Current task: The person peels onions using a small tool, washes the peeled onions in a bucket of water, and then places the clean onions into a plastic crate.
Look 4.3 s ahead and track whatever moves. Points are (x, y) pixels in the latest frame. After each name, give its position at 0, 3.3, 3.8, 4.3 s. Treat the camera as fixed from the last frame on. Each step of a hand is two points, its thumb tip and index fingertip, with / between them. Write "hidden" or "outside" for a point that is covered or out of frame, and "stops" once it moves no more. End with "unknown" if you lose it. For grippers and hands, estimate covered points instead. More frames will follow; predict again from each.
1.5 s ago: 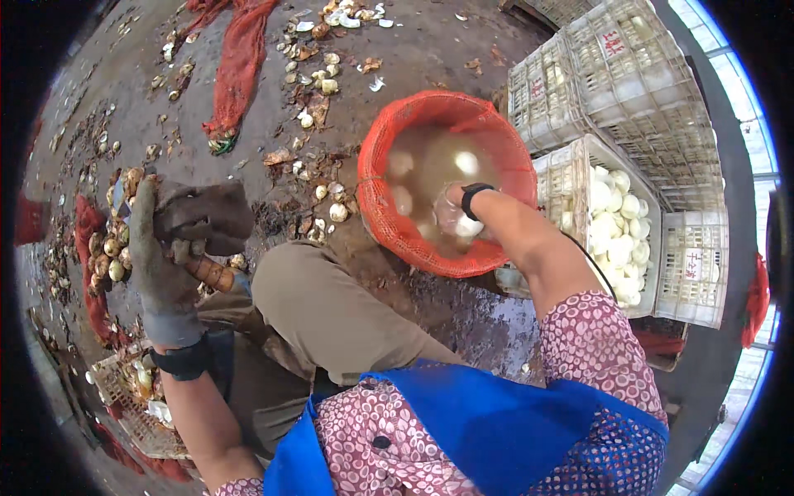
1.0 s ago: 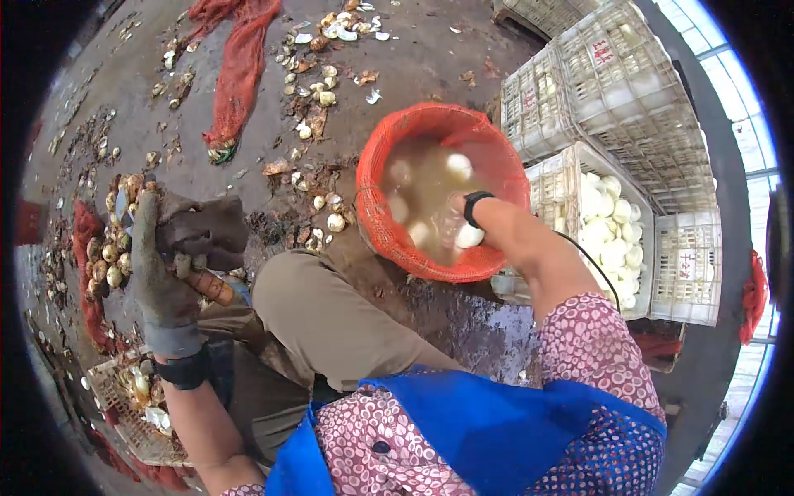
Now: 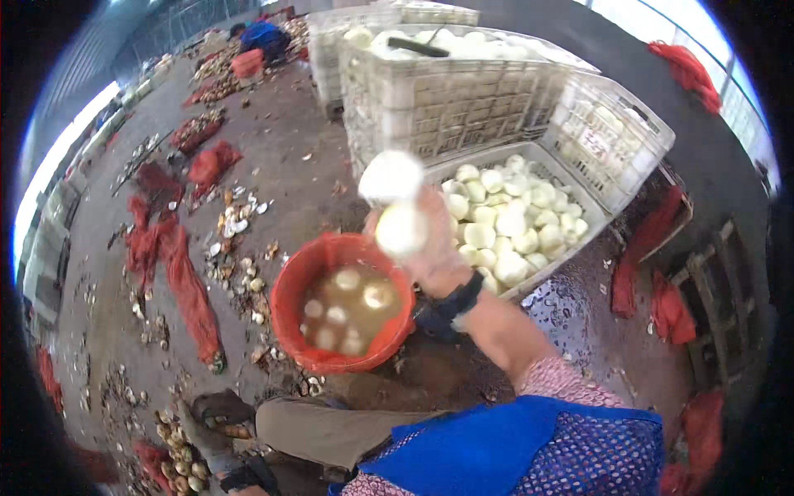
dark work glove: (223, 408) (227, 390) (213, 398) (207, 411)
left hand: (184, 402)/(198, 398) (191, 383)/(203, 376) (174, 389)/(192, 382) (169, 410)/(181, 400)
right hand: (418, 181)/(396, 172) (590, 90)/(601, 72) (364, 296)/(357, 287) (400, 318)/(399, 305)

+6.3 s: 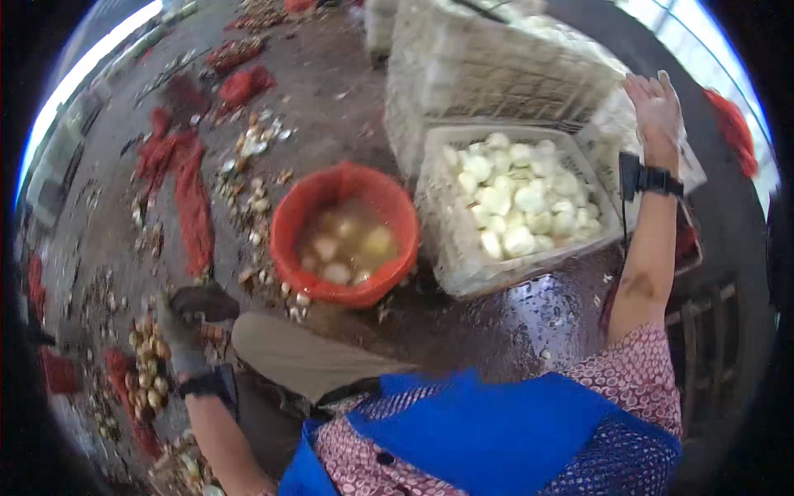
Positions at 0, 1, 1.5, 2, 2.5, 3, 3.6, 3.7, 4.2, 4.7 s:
wooden-handled knife: (211, 332) (199, 345) (198, 341) (211, 328) (206, 337) (201, 337) (203, 342) (201, 342) (214, 330) (208, 334)
dark work glove: (203, 303) (193, 312) (186, 314) (204, 307) (193, 312) (191, 307) (191, 314) (187, 316) (206, 304) (203, 305)
peeled white onion: hidden (379, 259) (342, 233) (566, 94) hidden hidden hidden hidden hidden hidden
peeled white onion: hidden hidden hidden hidden hidden (347, 231) (357, 251) (348, 226) (537, 118) hidden
left hand: (171, 288)/(184, 281) (150, 308)/(164, 300) (150, 305)/(162, 295) (169, 293)/(182, 285) (161, 296)/(182, 290) (153, 302)/(167, 291) (157, 307)/(169, 297) (153, 307)/(167, 296) (167, 291)/(183, 285) (165, 291)/(179, 286)
right hand: (663, 80)/(648, 71) (384, 264)/(385, 261) (336, 228)/(337, 230) (585, 93)/(570, 82) (357, 201)/(354, 199) (349, 233)/(340, 231) (357, 256)/(358, 248) (347, 231)/(344, 219) (528, 127)/(537, 109) (433, 121)/(418, 111)

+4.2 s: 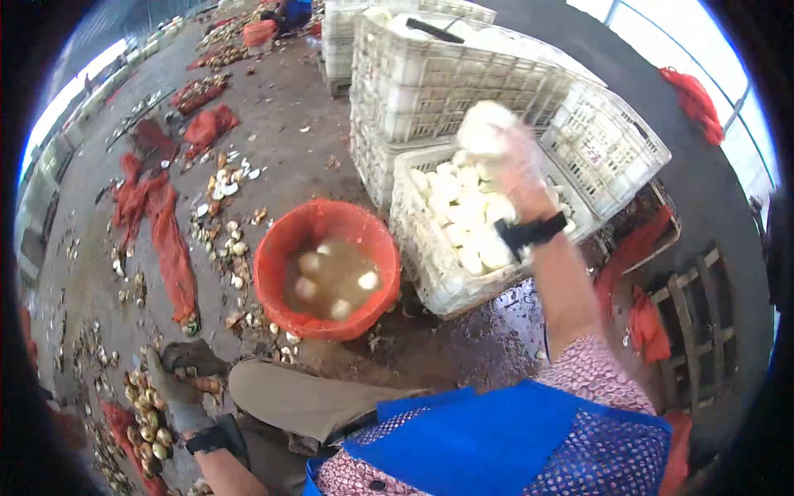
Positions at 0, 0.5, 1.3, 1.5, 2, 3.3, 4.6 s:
wooden-handled knife: (205, 384) (200, 389) (200, 395) (200, 395) (201, 398) (203, 394) (193, 401)
left hand: (151, 351)/(167, 343) (150, 351)/(163, 345) (145, 362)/(151, 351) (147, 362)/(155, 350) (149, 366)/(154, 349) (147, 358)/(158, 351) (142, 365)/(158, 355)
right hand: (478, 139)/(485, 120) (387, 149)/(371, 140) (311, 293)/(300, 276) (317, 297)/(300, 278) (323, 291)/(320, 282) (348, 184)/(332, 184) (316, 255)/(314, 236)

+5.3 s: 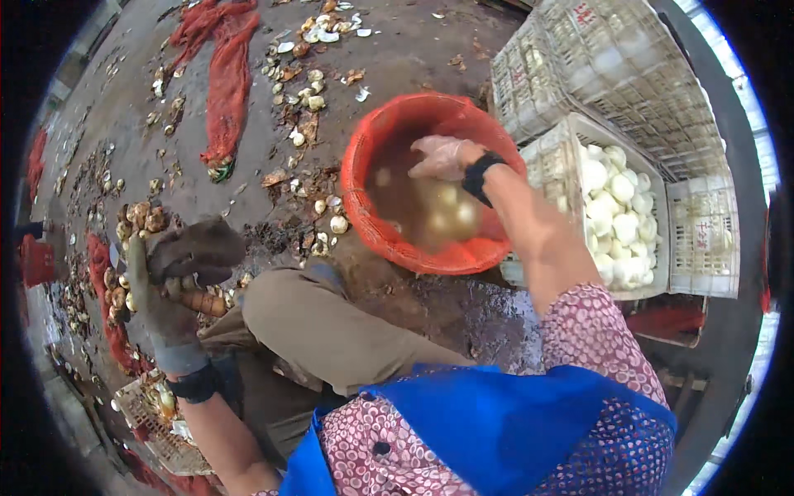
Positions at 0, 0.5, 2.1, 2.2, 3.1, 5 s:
wooden-handled knife: (201, 301) (206, 297) (196, 313) (196, 314) (207, 279) (150, 361)
dark work glove: (198, 250) (203, 244) (191, 265) (191, 265) (219, 238) (131, 327)
left hand: (141, 248)/(162, 227) (151, 252)/(154, 220) (143, 262)/(149, 241) (145, 267)/(146, 243) (165, 212)/(191, 207) (69, 334)/(86, 320)
right hand: (413, 169)/(419, 150) (418, 243)/(423, 240) (402, 213)/(399, 202) (401, 217)/(396, 209) (591, 150)/(596, 120) (751, 190)/(733, 145)

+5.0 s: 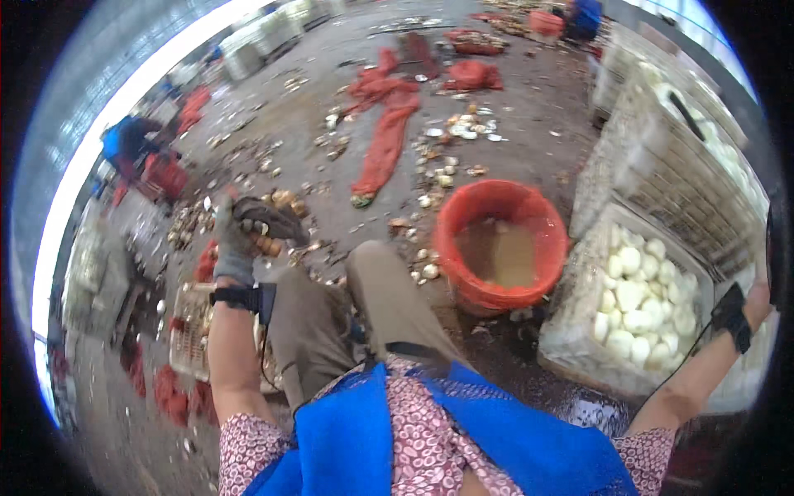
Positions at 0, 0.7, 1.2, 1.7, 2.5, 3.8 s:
wooden-handled knife: (264, 244) (178, 388) (186, 334) (225, 238) (242, 249) (252, 246)
dark work glove: (270, 219) (162, 373) (181, 315) (234, 215) (261, 231) (273, 239)
left hand: (230, 190)/(247, 194) (139, 361)/(153, 368) (156, 313)/(167, 306) (208, 218)/(209, 212) (252, 241)/(251, 241) (258, 237)/(257, 236)

